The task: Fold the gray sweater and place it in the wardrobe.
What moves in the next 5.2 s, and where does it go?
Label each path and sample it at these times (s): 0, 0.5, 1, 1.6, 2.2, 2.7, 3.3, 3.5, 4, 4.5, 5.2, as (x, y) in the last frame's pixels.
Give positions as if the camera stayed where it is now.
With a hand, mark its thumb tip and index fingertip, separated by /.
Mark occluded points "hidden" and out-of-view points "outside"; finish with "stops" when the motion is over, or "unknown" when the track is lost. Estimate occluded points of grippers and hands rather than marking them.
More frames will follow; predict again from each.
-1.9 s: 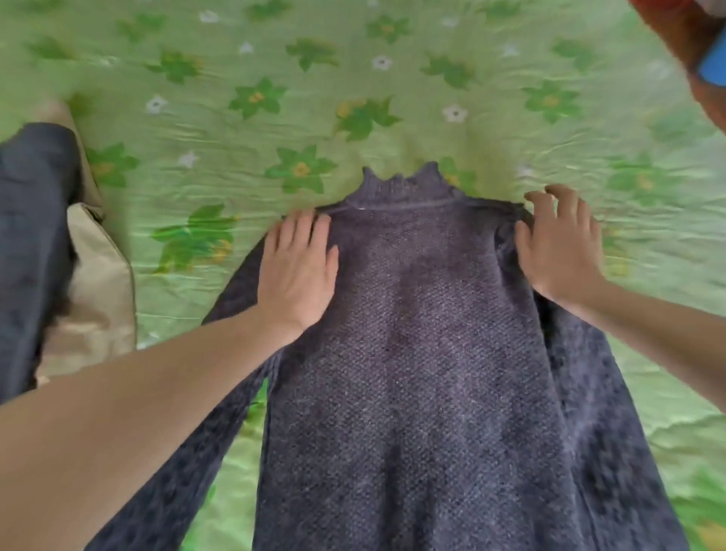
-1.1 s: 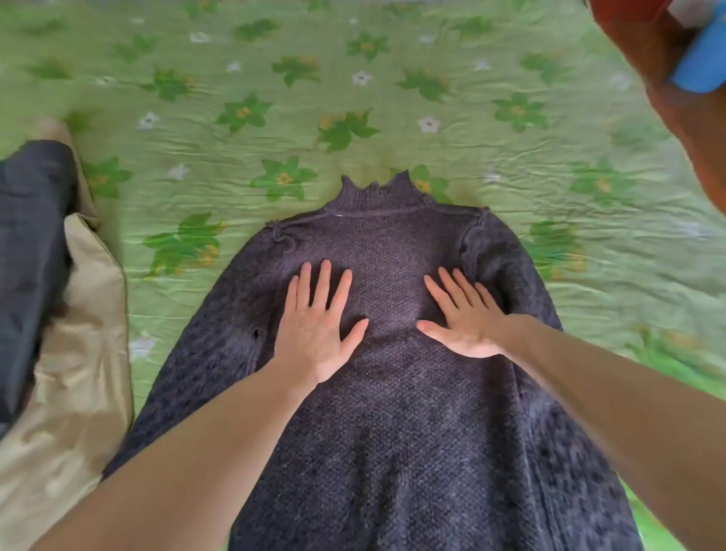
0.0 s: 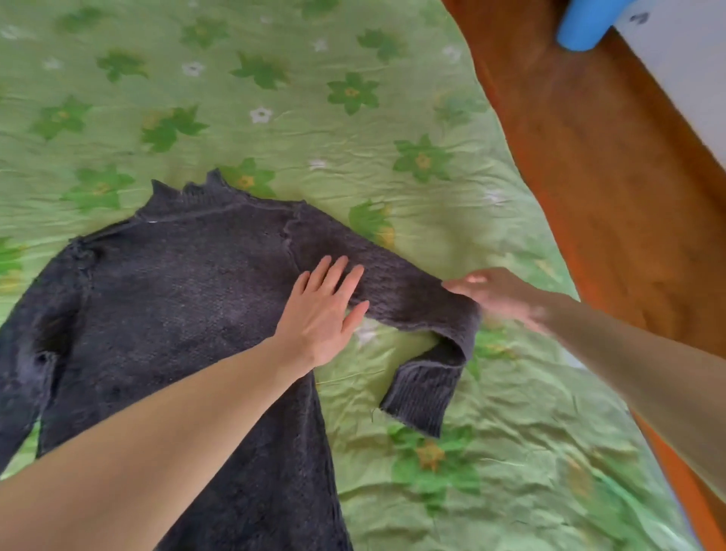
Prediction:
gray knit sweater: (181, 403) (189, 385) (183, 385) (173, 405) (154, 431) (181, 413) (203, 403) (202, 405) (167, 404) (100, 421) (108, 434)
left hand: (363, 301)/(357, 265) (381, 315)/(371, 267) (379, 320)/(369, 269) (405, 305)/(408, 303) (135, 239)/(148, 259) (71, 288)/(78, 312) outside/(11, 323) (15, 365)/outside outside outside outside
right hand: (438, 285)/(455, 298) (499, 328)/(500, 329) (583, 341)/(593, 339) (444, 294)/(443, 295) (294, 346)/(292, 326) (291, 285)/(301, 251) (268, 288)/(287, 247) (250, 287)/(264, 248) (21, 363)/(27, 323) (37, 368)/(29, 321) (37, 376)/(24, 322)

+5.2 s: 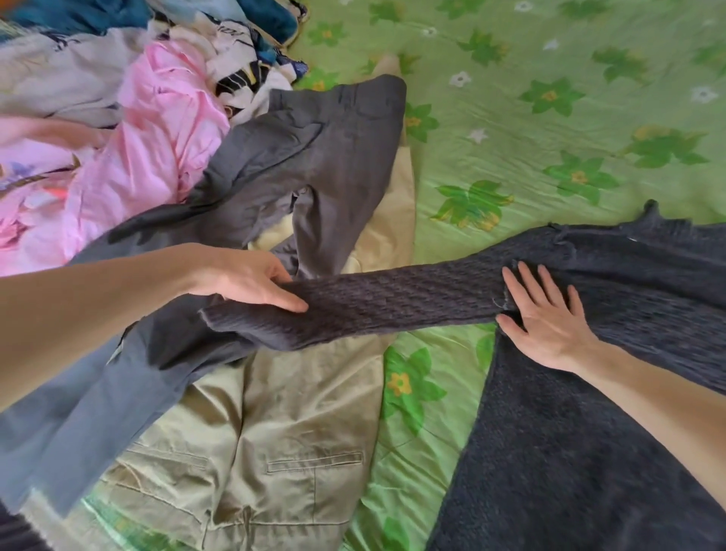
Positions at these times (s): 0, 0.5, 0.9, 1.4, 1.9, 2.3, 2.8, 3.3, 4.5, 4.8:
gray knit sweater: (618, 432) (665, 445) (698, 449) (640, 437) (621, 429) (622, 414) (615, 413) (620, 431) (621, 497) (616, 527)
left hand: (309, 308)/(289, 320) (420, 275)/(425, 290) (506, 255)/(536, 262) (524, 269)/(525, 259) (558, 266)/(525, 248) (570, 253)/(553, 222) (574, 230)/(573, 230) (533, 280)/(563, 268) (573, 452)/(582, 406) (529, 483)/(528, 432)
right hand: (496, 315)/(507, 267) (397, 333)/(421, 259) (650, 248)/(624, 241) outside outside outside outside outside outside outside

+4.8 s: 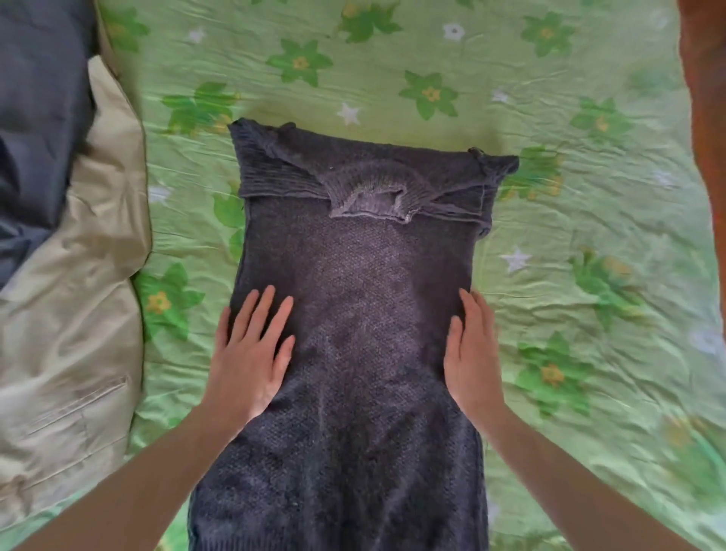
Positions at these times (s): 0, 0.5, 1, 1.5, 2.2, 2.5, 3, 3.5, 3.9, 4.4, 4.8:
gray knit sweater: (354, 341) (365, 361) (359, 365) (357, 378) (358, 379) (361, 383) (360, 353) (352, 283) (362, 264) stops
left hand: (286, 338)/(283, 299) (269, 369)/(262, 332) (230, 422)/(211, 437) (188, 499)/(180, 528) outside/(204, 525) outside/(203, 524) (207, 425)/(216, 406) (186, 244)/(196, 248) (233, 194)/(222, 214) (287, 298)/(285, 276) (255, 367)/(299, 321)
right hand: (454, 318)/(461, 294) (499, 370)/(505, 382) (471, 477)/(474, 486) (494, 525)/(495, 547) outside outside (542, 513)/(538, 500) (551, 291)/(548, 287) (520, 247)/(522, 251) (459, 305)/(469, 268) (435, 386)/(447, 320)

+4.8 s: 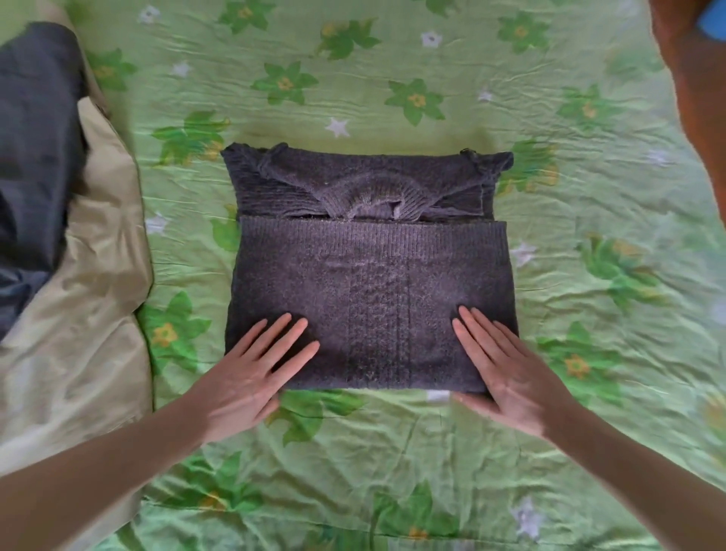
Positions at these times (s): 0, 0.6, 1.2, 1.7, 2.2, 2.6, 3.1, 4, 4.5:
gray knit sweater: (372, 273) (366, 333) (369, 313) (369, 283) (369, 278) (372, 278) (372, 278) (376, 279) (300, 265)
left hand: (269, 391)/(309, 338) (182, 520)/(258, 433) (183, 329)/(192, 330) (202, 218)/(193, 237) (230, 189)/(217, 197) (371, 288)/(360, 246) (314, 272)/(294, 229) (408, 285)/(401, 246) (344, 227)/(335, 212)
right hand: (457, 391)/(461, 321) (563, 495)/(501, 412) (563, 353)/(558, 350) (525, 232)/(524, 238) (510, 219)/(523, 214) (393, 276)/(408, 239) (448, 265)/(460, 232) (475, 253)/(487, 242) (341, 229)/(348, 210)

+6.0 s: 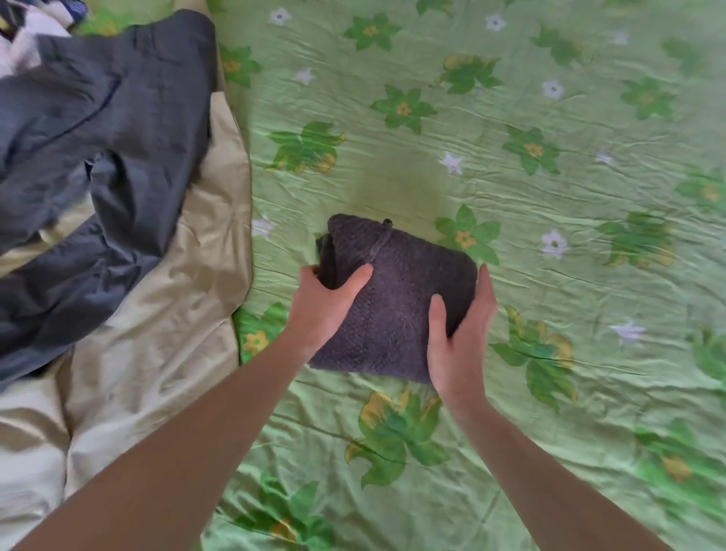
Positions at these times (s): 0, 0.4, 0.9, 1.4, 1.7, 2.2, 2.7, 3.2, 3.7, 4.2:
gray knit sweater: (391, 301) (415, 318) outside hidden hidden hidden hidden hidden hidden hidden
left hand: (370, 265)/(331, 274) (381, 274)/(363, 270) outside/(684, 297) unknown
right hand: (435, 295)/(485, 268) (461, 305)/(466, 295) unknown

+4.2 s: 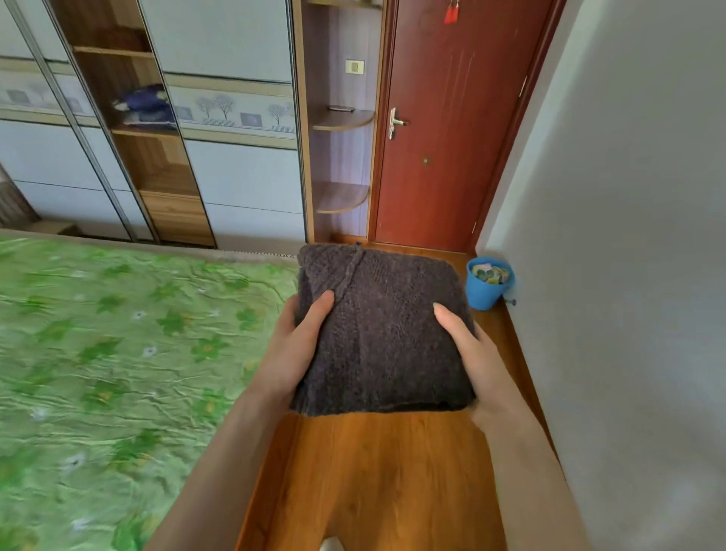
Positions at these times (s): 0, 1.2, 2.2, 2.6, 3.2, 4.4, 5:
gray knit sweater: (383, 332) (376, 160) (326, 115) (299, 115) (268, 113) (146, 107) (96, 91)
left hand: (335, 290)/(324, 288) (355, 142)/(350, 146) (309, 101)/(300, 112) (284, 105)/(277, 111) (258, 102)/(248, 112) (128, 97)/(120, 107) (76, 79)/(68, 87)
right hand: (436, 304)/(441, 303) (396, 142)/(400, 159) (335, 102)/(335, 108) (305, 105)/(302, 109) (269, 101)/(264, 107) (148, 91)/(143, 105) (102, 78)/(100, 88)

